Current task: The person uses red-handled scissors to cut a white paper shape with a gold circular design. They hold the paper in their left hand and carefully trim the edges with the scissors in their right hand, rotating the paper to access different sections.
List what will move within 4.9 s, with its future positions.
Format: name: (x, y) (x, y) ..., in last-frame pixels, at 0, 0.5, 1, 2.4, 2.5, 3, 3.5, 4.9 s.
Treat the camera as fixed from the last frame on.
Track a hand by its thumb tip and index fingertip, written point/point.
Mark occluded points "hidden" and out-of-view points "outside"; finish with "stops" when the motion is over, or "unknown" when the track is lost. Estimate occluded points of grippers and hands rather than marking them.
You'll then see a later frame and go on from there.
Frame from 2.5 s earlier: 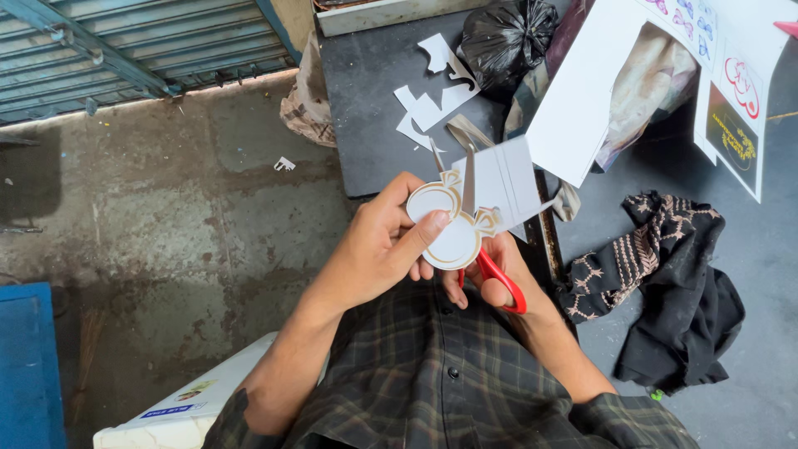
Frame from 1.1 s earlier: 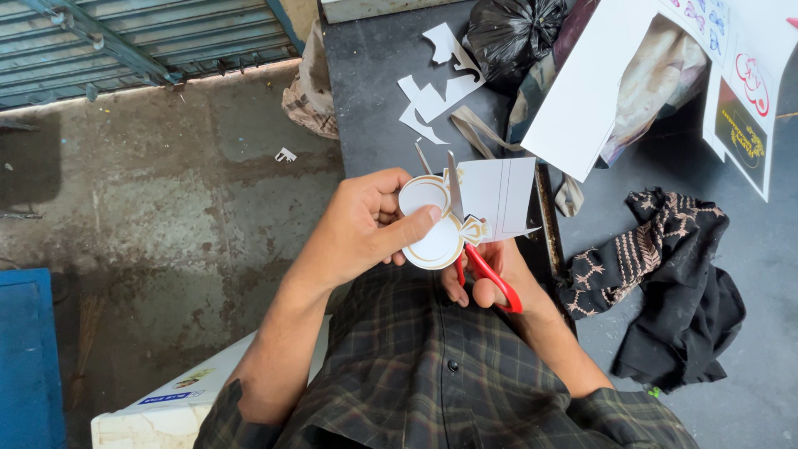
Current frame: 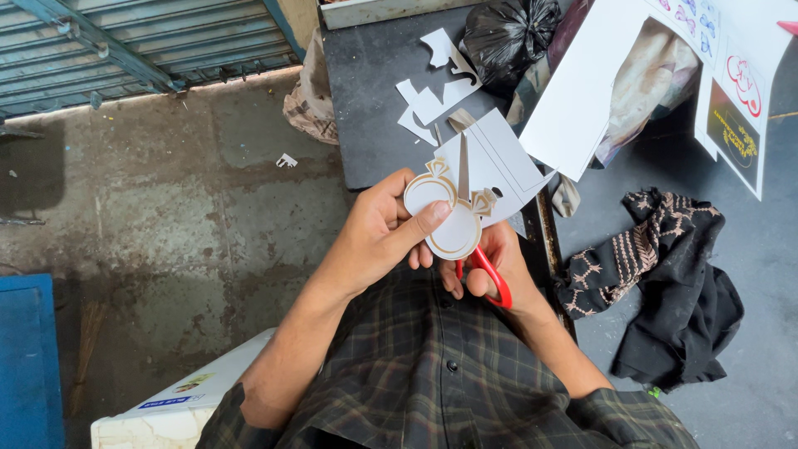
red-handled scissors: (475, 254) (473, 256) (472, 254) (457, 244) (458, 245) (456, 243) (458, 245) (462, 286)
white paper shape with gold rings: (444, 217) (443, 219) (438, 218) (417, 216) (418, 216) (413, 213) (412, 213) (357, 171)
white paper offcut with printed lines: (495, 165) (493, 164) (496, 172) (482, 188) (482, 188) (482, 190) (484, 194) (424, 162)
left hand: (440, 206)/(439, 208) (439, 207)/(437, 208) (435, 208)/(434, 210) (412, 189)/(417, 201) (412, 188)/(418, 201) (412, 186)/(418, 195) (412, 185)/(418, 197) (353, 146)/(343, 121)
right hand: (480, 286)/(439, 227) (475, 287)/(437, 217) (475, 290)/(447, 205) (461, 289)/(437, 247) (460, 288)/(437, 240) (465, 287)/(455, 279) (465, 289)/(457, 282) (487, 346)/(440, 247)

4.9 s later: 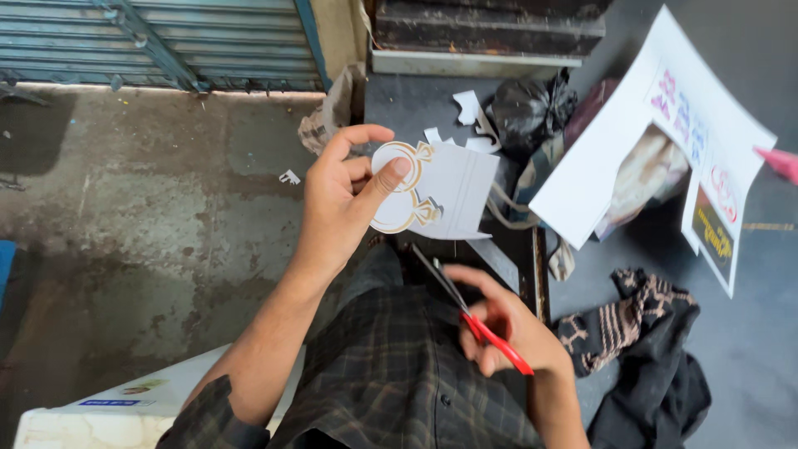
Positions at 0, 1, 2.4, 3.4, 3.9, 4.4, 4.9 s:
red-handled scissors: (466, 314) (478, 300) (485, 317) (473, 315) (471, 314) (474, 301) (473, 294)
white paper shape with gold rings: (397, 188) (406, 230) (410, 258) (416, 265) (420, 264) (425, 223) (424, 226)
white paper offcut with printed lines: (459, 191) (403, 282) (390, 295) (390, 302) (397, 299) (449, 271) (459, 269)
left hand: (400, 164)/(391, 141) (435, 223)/(439, 196) (440, 253)/(453, 232) (446, 262)/(458, 241) (451, 259)/(459, 240) (446, 208)/(445, 192) (446, 208)/(445, 192)
right hand: (488, 374)/(447, 275) (499, 359)/(463, 306) (494, 376)/(470, 325) (478, 359)/(459, 320) (476, 348)/(456, 318) (472, 352)/(446, 300) (469, 335)/(440, 289)

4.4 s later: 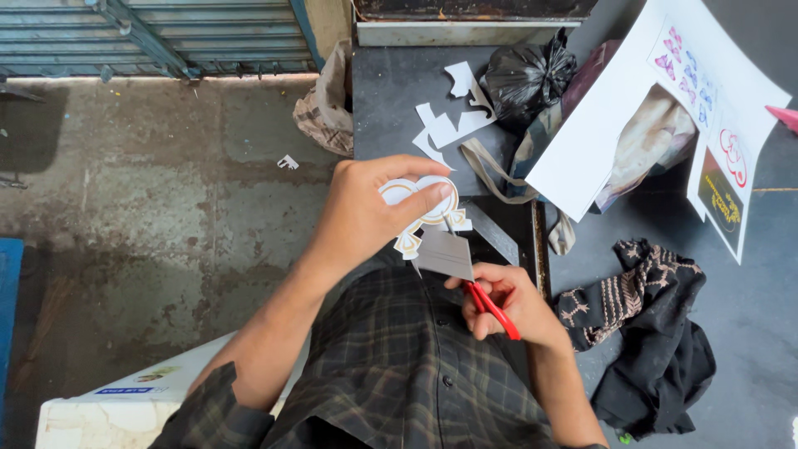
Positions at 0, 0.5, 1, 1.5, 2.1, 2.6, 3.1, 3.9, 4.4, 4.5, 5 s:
red-handled scissors: (471, 284) (470, 277) (468, 285) (467, 284) (466, 285) (464, 284) (467, 284) (536, 219) (637, 225) (706, 250) (683, 284)
white paper shape with gold rings: (420, 206) (419, 209) (421, 214) (420, 213) (419, 214) (419, 213) (418, 211) (432, 227) (413, 215) (405, 210) (434, 208)
white paper offcut with printed lines: (445, 254) (455, 252) (454, 259) (454, 258) (452, 258) (451, 257) (452, 255) (476, 229) (533, 215) (622, 220) hidden
left hand: (441, 190)/(440, 174) (441, 190)/(440, 174) (446, 195)/(442, 177) (445, 196)/(442, 176) (446, 198)/(442, 177) (442, 196)/(442, 177) (437, 193)/(436, 175) (432, 201)/(419, 188) (408, 187)/(393, 179) (398, 180)/(380, 172) (420, 183)/(397, 172)
right hand: (469, 335)/(443, 284) (466, 318)/(436, 273) (455, 312)/(434, 274) (454, 308)/(434, 273) (452, 310)/(433, 269) (451, 310)/(432, 269) (468, 327)/(430, 268) (478, 235)/(506, 204) (577, 225)/(616, 213) (642, 237)/(683, 234) (659, 262)/(677, 261)

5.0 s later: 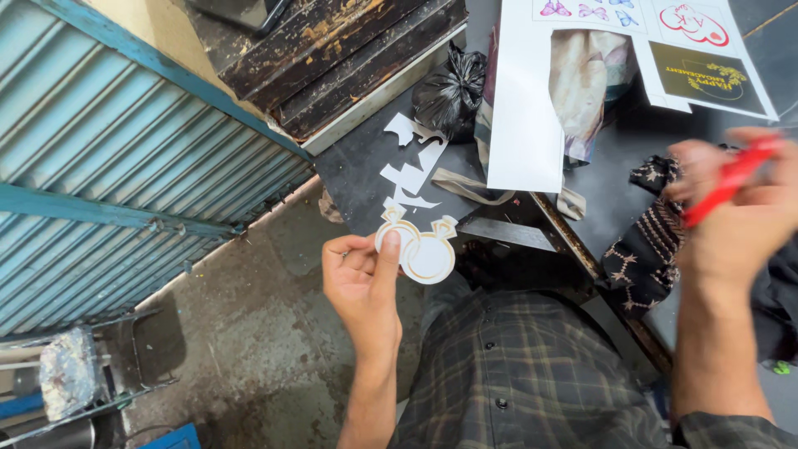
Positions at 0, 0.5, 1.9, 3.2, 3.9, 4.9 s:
red-handled scissors: (742, 168) (491, 225) (468, 272) (466, 271) (471, 266) (473, 276)
white paper shape with gold rings: (416, 251) (446, 276) (451, 289) (444, 288) (449, 287) (437, 297)
left hand: (390, 240)/(370, 241) (429, 253)/(421, 229) (436, 256)/(429, 243) (433, 255)/(426, 241) (441, 259)/(435, 236) (435, 266)/(430, 248)
right hand: (696, 160)/(720, 147) (483, 263)/(471, 237) (469, 313)/(459, 289) (467, 309)/(457, 289) (470, 306)/(458, 288) (475, 314)/(461, 288)

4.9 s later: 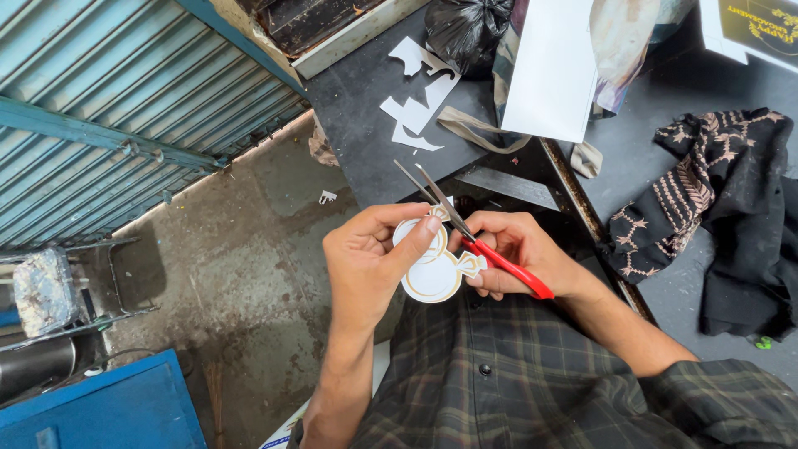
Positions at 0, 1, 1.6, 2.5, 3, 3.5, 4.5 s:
red-handled scissors: (470, 239) (469, 240) (468, 238) (469, 235) (467, 233) (455, 209) (481, 179)
white paper shape with gold rings: (429, 259) (427, 262) (437, 263) (461, 263) (472, 270) (488, 249) (476, 223)
left hand: (430, 226)/(425, 206) (427, 228)/(426, 207) (432, 228)/(424, 206) (442, 229)/(433, 215) (448, 236)/(435, 226) (440, 216)/(436, 219) (424, 212)/(426, 206)
right hand: (469, 279)/(456, 251) (470, 278)/(455, 257) (468, 281)/(456, 257) (467, 275)/(454, 251) (474, 280)/(463, 257) (464, 280)/(450, 246) (473, 244)/(470, 219)

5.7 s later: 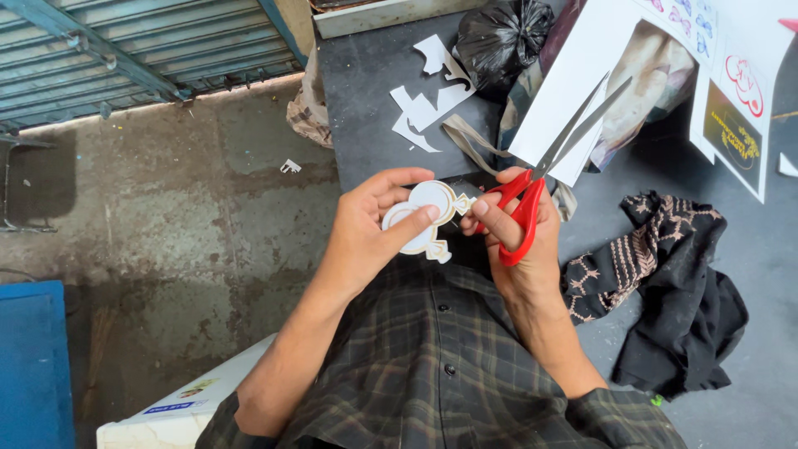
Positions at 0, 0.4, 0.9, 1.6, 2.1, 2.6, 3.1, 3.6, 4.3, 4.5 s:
red-handled scissors: (536, 175) (503, 199) (467, 231) (461, 236) (463, 234) (460, 234) (462, 231) (458, 234) stops
white paper shape with gold rings: (421, 217) (391, 200) (401, 224) (398, 225) (398, 221) (391, 214) (395, 219) (390, 215) stops
left hand: (433, 213)/(431, 177) (406, 195)/(404, 158) (406, 200)/(384, 184) (407, 207)/(390, 184) (406, 205)/(392, 179) (402, 202)/(391, 170) (405, 203)/(392, 180) (400, 200)/(391, 172) stops
right hand: (481, 205)/(499, 176) (483, 228)/(472, 202) (454, 276)/(437, 238) (450, 284)/(436, 246) (452, 283)/(437, 243) (450, 284)/(435, 242) (450, 278)/(436, 239) (449, 287)/(432, 242) stops

